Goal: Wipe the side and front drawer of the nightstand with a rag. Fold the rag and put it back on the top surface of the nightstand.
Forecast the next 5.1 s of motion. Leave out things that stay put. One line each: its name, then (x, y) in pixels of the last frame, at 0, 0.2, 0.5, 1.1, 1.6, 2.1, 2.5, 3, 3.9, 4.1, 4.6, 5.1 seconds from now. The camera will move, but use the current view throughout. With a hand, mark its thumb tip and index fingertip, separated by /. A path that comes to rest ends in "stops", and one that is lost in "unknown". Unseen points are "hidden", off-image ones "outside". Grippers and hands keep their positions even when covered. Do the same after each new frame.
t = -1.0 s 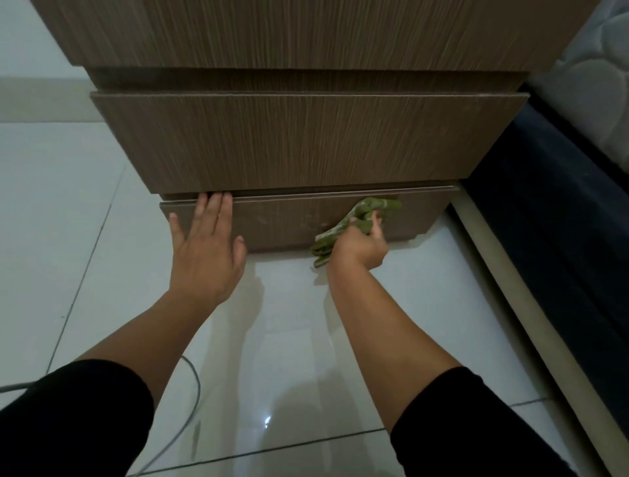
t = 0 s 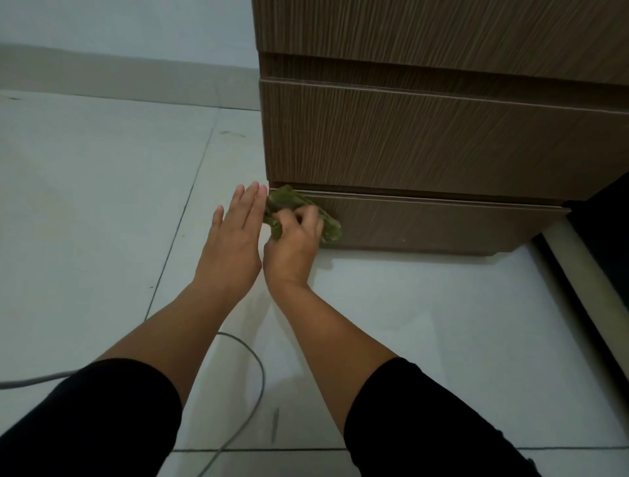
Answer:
green striped rag: (303, 208) (299, 227) (316, 224) (379, 237) (426, 240) (485, 247) (522, 260) (469, 289) (457, 200) (536, 19) hidden outside
left hand: (247, 234)/(256, 179) (237, 235)/(246, 177) (268, 233)/(282, 180) (287, 233)/(301, 183) (366, 232)/(387, 186) (398, 238)/(422, 194) (408, 242)/(436, 197) (415, 239)/(443, 198) (394, 150)/(400, 151) outside unknown
right hand: (281, 234)/(275, 221) (274, 243)/(270, 245) (299, 274)/(292, 262) (363, 266)/(354, 258) (422, 286)/(417, 277) (468, 277)/(458, 271) (500, 270)/(489, 260) (468, 267)/(462, 261) (486, 173)/(486, 153) outside unknown

